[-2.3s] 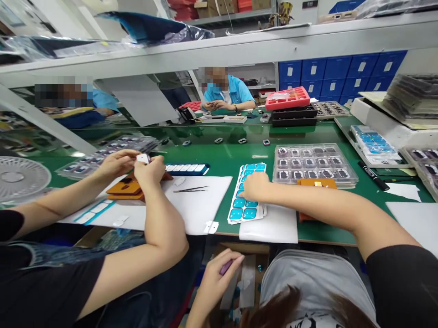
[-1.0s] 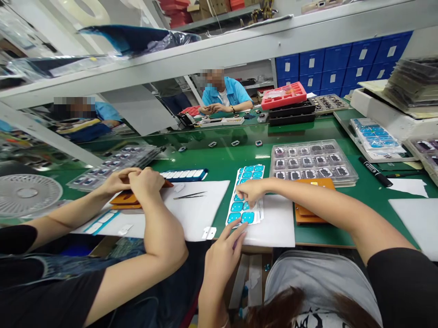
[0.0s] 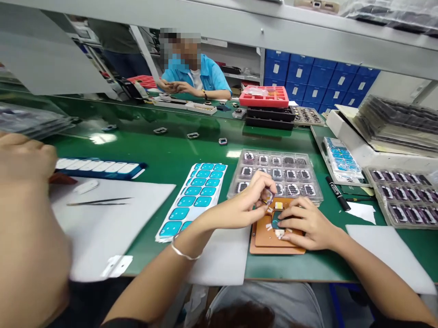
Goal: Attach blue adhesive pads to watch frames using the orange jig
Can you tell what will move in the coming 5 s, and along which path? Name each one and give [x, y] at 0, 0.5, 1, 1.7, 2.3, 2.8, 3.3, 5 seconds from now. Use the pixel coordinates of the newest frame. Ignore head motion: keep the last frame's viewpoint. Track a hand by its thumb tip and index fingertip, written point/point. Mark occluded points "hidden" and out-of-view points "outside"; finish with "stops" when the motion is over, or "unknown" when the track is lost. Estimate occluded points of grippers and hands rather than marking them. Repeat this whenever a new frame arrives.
purple watch frame: [268, 197] [280, 192] [287, 199] [275, 204] [280, 206] [288, 142] hidden [265, 143]
blue adhesive pad: [276, 220] [278, 219] [279, 219] [277, 217] [285, 215] [290, 142] hidden hidden
left hand: [269, 207]/[276, 199] [274, 210]/[293, 195] [278, 239]/[278, 229] [279, 231]/[276, 210] [285, 241]/[290, 198] [232, 177]/[232, 171] [218, 177]/[207, 175] [221, 177]/[215, 171]
right hand: [283, 236]/[277, 230] [286, 216]/[282, 203] [293, 209]/[290, 200] [281, 230]/[281, 219] [282, 234]/[289, 207] [288, 148]/[289, 140] [256, 153]/[256, 149] [309, 192]/[311, 186]

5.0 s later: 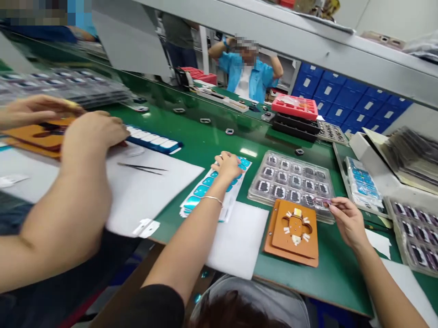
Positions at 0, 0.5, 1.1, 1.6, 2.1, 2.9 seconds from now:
purple watch frame: [327, 204] [318, 205] [313, 218] [309, 219] [308, 219] [299, 223]
blue adhesive pad: hidden [300, 221] [296, 230] [298, 229] [297, 225] [299, 224]
left hand: [244, 171]/[240, 165] [293, 215]/[298, 222] [294, 226]/[300, 232] [289, 222]/[296, 234] [290, 219]/[299, 220] [300, 236]/[302, 217]
right hand: [331, 206]/[333, 201] [325, 212]/[327, 199] [315, 232]/[317, 222] [316, 231]/[315, 217] [311, 231]/[311, 219] [301, 237]/[303, 224]

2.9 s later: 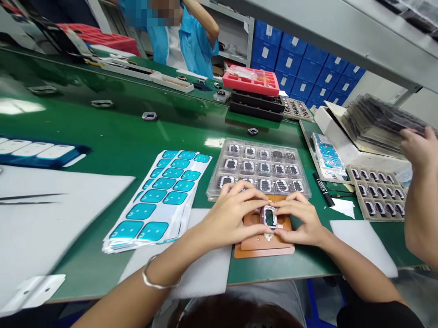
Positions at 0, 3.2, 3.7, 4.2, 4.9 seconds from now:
clear plastic tray: [261, 169] [261, 169] [244, 159] [259, 172] hidden
left hand: [272, 230]/[272, 208] [248, 171]/[240, 160] [245, 177]/[237, 164] [222, 168]/[223, 155] unknown

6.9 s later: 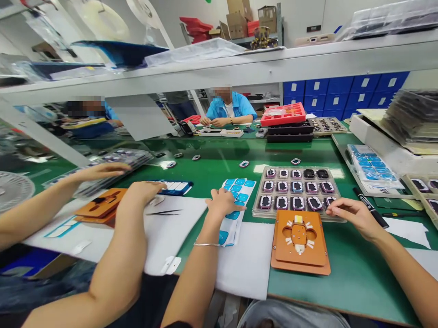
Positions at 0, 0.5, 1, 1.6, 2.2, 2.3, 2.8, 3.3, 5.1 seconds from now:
purple watch frame: [331, 204] [331, 203] [325, 203] [310, 219] [303, 224] [295, 227] [295, 228] [305, 218] [304, 163]
blue adhesive pad: hidden [241, 198] [300, 225] [299, 235] [295, 231] [299, 231] [298, 230] [308, 217] hidden
sheet of blue adhesive pads: [231, 210] [227, 213] [222, 214] stops
left hand: [246, 209]/[233, 205] [245, 198]/[244, 193] [291, 227]/[300, 239] [288, 230]/[301, 240] [284, 222]/[297, 224] [293, 230]/[296, 217] [299, 245]/[299, 224] [269, 199]/[266, 185] [243, 195]/[239, 196]
right hand: [331, 208]/[328, 211] [330, 210]/[327, 206] [334, 203]/[329, 197] [317, 229]/[314, 224] [310, 237]/[309, 228] [305, 241]/[303, 231] [302, 243]/[304, 237] [308, 228]/[311, 207] [330, 185]/[333, 182]

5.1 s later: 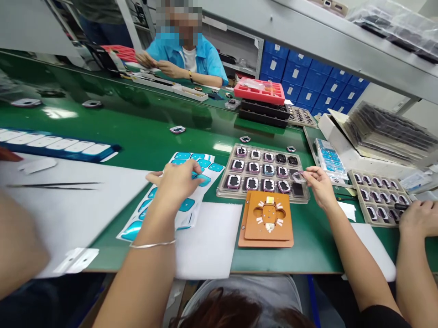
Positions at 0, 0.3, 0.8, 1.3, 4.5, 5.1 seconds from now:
purple watch frame: [298, 177] [291, 184] [281, 195] [282, 198] [289, 148] [289, 148]
blue adhesive pad: [202, 180] [223, 191] [273, 216] [270, 215] hidden hidden
blue adhesive pad: hidden hidden hidden hidden [186, 195] [215, 203]
left hand: [206, 174]/[200, 174] [244, 186]/[254, 185] [263, 210]/[274, 219] [261, 217]/[272, 220] [196, 193]/[178, 193] [264, 202]/[267, 203]
right hand: [302, 173]/[304, 171] [299, 182]/[294, 176] [288, 203]/[285, 199] [287, 208]/[287, 201] [285, 195]/[278, 194] [291, 193]/[285, 188]

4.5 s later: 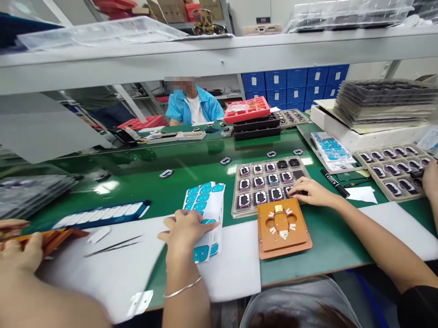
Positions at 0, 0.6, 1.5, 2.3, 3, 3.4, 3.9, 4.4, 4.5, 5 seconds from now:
purple watch frame: [290, 191] [287, 195] [288, 203] [280, 216] [278, 217] [301, 155] [306, 152] [302, 155] stops
blue adhesive pad: [208, 223] [232, 223] [282, 224] [281, 220] [281, 221] hidden hidden hidden hidden hidden
left hand: [216, 219]/[202, 223] [270, 211]/[274, 211] [269, 225]/[287, 227] [283, 232]/[279, 209] [283, 235]/[281, 210] [277, 227]/[276, 195] [278, 222]/[279, 203] [209, 257]/[205, 243] [196, 272]/[199, 256] [199, 275]/[199, 261]
right hand: [294, 196]/[288, 197] [294, 195]/[288, 191] [296, 211]/[292, 205] [286, 231]/[281, 219] [286, 232]/[282, 221] [300, 157]/[306, 158] [309, 151]/[310, 152] [298, 180]/[298, 182] [297, 181]/[297, 184] [296, 184]/[295, 187]

